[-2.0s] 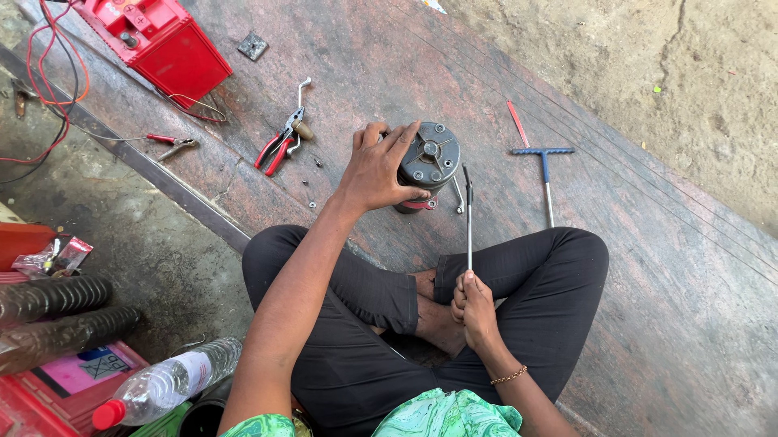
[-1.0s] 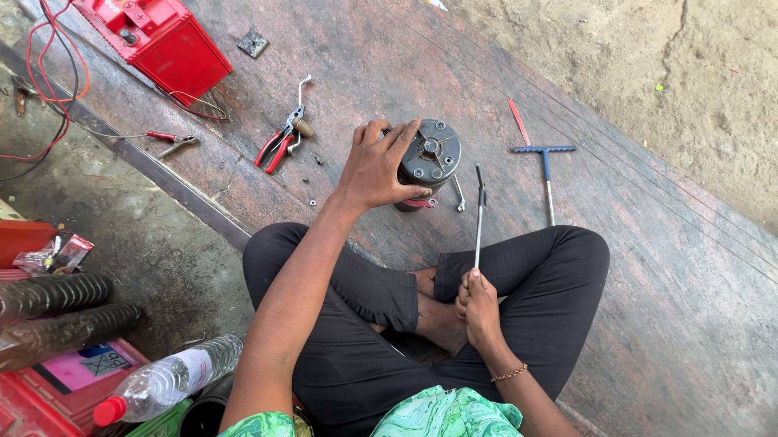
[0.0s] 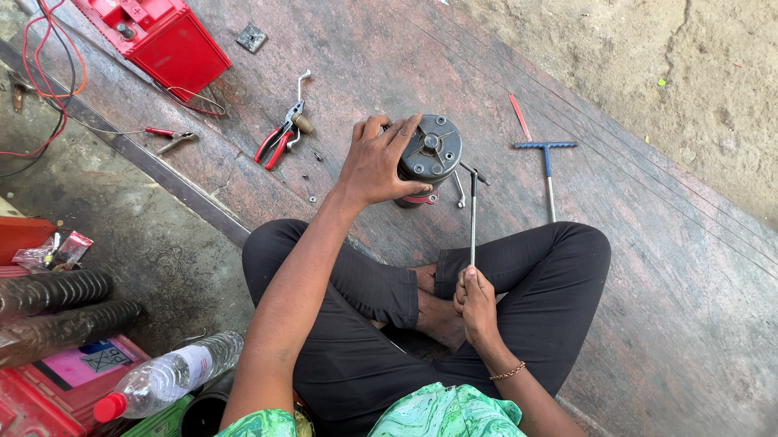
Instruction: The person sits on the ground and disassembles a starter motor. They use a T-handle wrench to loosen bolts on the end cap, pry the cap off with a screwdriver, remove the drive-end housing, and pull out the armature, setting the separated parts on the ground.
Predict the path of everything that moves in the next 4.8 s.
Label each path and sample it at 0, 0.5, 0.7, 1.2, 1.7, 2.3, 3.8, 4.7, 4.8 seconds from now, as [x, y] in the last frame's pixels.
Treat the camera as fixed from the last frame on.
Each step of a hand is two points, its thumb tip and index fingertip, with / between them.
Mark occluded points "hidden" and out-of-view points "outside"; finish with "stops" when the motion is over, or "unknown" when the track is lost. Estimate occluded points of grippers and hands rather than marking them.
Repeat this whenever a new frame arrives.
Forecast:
round grey motor end cap: [430, 147] [429, 147] [430, 147] [430, 146] [431, 146] [431, 145] [399, 106] [327, 104] [328, 102]
black and silver T-handle wrench: [473, 216] [478, 219] [476, 220] [483, 221] [479, 222] [476, 229] [485, 229] [509, 167] [511, 161]
left hand: [429, 194]/[416, 117] [429, 194]/[417, 116] [429, 195]/[417, 115] [430, 195]/[417, 116] [430, 194]/[417, 114] [431, 196]/[416, 113] [407, 160]/[371, 81] [344, 137]/[303, 79] [346, 136]/[302, 77]
right hand: [472, 264]/[463, 282] [476, 270]/[468, 287] [475, 266]/[467, 285] [478, 266]/[471, 283] [477, 266]/[469, 284] [477, 279]/[469, 300] [486, 273]/[478, 288] [514, 190]/[507, 207] [514, 191]/[504, 207]

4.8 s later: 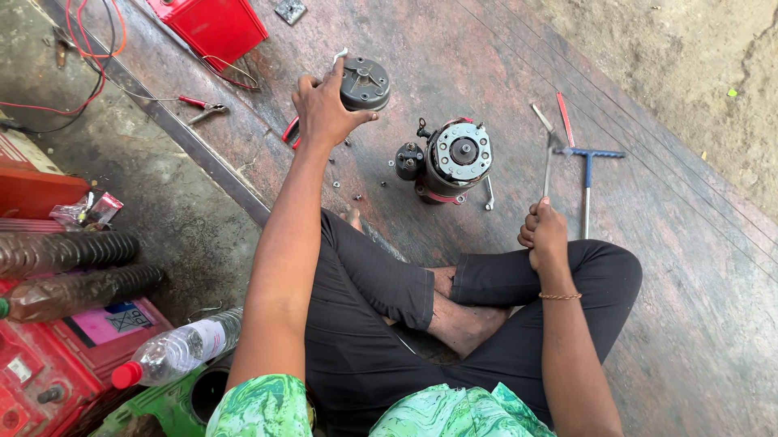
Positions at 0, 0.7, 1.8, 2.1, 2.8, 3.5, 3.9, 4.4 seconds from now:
round grey motor end cap: [362, 85] [462, 146] [473, 148] [475, 148] [474, 143] [448, 114] [294, 164] [306, 168]
black and silver T-handle wrench: [548, 165] [584, 223] [545, 216] [524, 220] [556, 218] [573, 221] [455, 187] [330, 146]
left hand: [377, 122]/[338, 55] [457, 193]/[450, 112] [465, 197]/[461, 120] [466, 194]/[462, 121] [465, 186]/[464, 114] [455, 167]/[408, 79] [316, 182]/[263, 149] [334, 185]/[280, 155]
right hand: [547, 197]/[534, 214] [576, 292]/[557, 295] [561, 280]/[561, 281] [547, 282]/[548, 280] [562, 284]/[558, 283] [568, 291]/[557, 290] [480, 243]/[478, 238] [376, 181]/[372, 168]

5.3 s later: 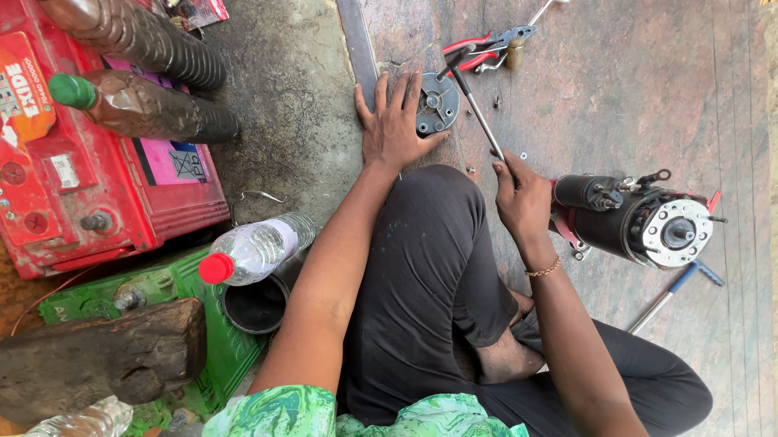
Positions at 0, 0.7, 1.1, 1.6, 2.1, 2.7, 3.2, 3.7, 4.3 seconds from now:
black and silver T-handle wrench: [472, 102] [470, 104] [472, 144] [470, 140] [467, 152] [467, 149] [467, 151] [465, 144] [463, 151]
right hand: [501, 163]/[500, 146] [496, 163]/[497, 147] [507, 192]/[505, 176] [506, 193]/[507, 178] [501, 198]/[503, 182] [500, 198]/[502, 183] [498, 199]/[499, 183] [501, 195]/[503, 178] [497, 199]/[498, 182]

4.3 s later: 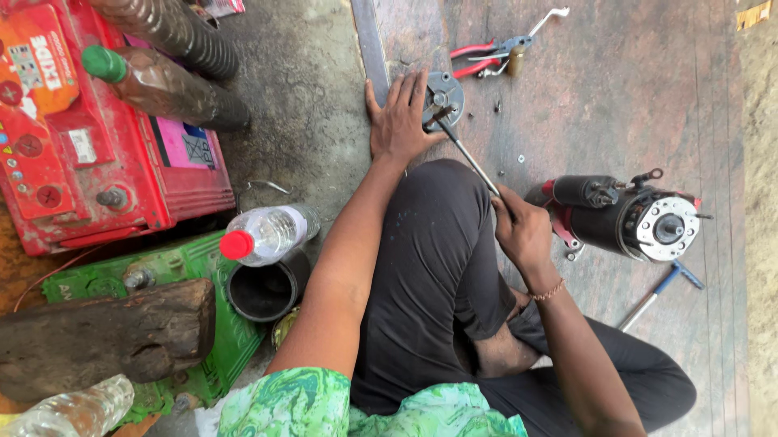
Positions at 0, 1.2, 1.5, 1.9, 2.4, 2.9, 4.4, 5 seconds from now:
black and silver T-handle wrench: [464, 152] [471, 147] [468, 149] [467, 152] [466, 151] [467, 152] [471, 143] [477, 139]

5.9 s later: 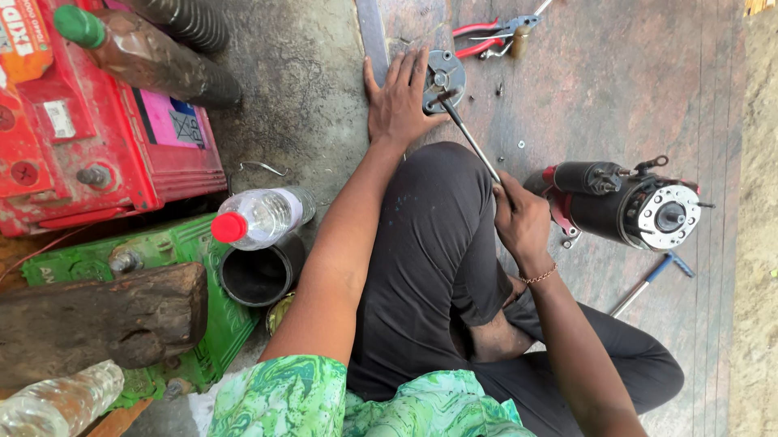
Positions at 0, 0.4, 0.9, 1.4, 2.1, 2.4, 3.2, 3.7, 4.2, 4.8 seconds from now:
round grey motor end cap: [439, 80] [439, 80] [439, 81] [439, 79] [439, 81] [439, 81] [440, 80] [432, 69] [449, 53] [558, 89]
black and silver T-handle wrench: [467, 135] [468, 133] [537, 80] [487, 75] [483, 72] [474, 76] [513, 98] [554, 250] [631, 348] [586, 306]
left hand: [452, 121]/[425, 38] [452, 118]/[424, 39] [454, 120]/[424, 39] [454, 120]/[425, 39] [455, 119]/[426, 36] [458, 119]/[427, 35] [452, 119]/[424, 38] [427, 96]/[394, 24] [435, 64]/[407, 2] [554, 86]/[542, 48]
right hand: [497, 188]/[497, 170] [496, 186]/[498, 169] [524, 163]/[531, 144] [506, 150]/[514, 131] [508, 142]/[514, 120] [502, 144]/[510, 122] [521, 175]/[528, 158] [534, 281]/[538, 271] [553, 338]/[557, 331] [528, 326]/[534, 323]

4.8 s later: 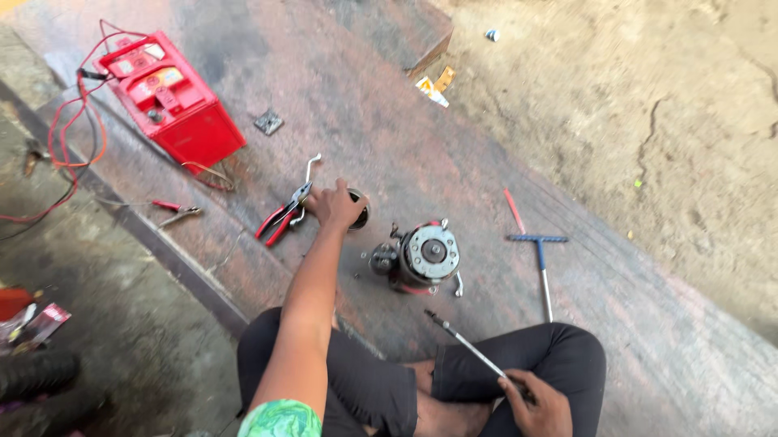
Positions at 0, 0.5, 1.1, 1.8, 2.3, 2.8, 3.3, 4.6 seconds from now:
black and silver T-handle wrench: [468, 346] [465, 341] [523, 237] [479, 260] [482, 273] stops
small pale metal plate: hidden hidden hidden hidden hidden hidden [414, 280] [222, 317]
left hand: [368, 198]/[343, 184] [321, 160]/[314, 173] [422, 255]/[412, 216] [436, 279]/[418, 205] [416, 217]/[418, 204] [338, 200]/[339, 194] [433, 284]/[433, 255] [217, 283]/[194, 284]
right hand: [503, 380]/[508, 371] [509, 378]/[513, 369] [505, 252]/[502, 255] [481, 270]/[492, 267] [452, 272]/[466, 249] [446, 268]/[454, 260] [462, 266]/[468, 261] [493, 289]/[497, 293]

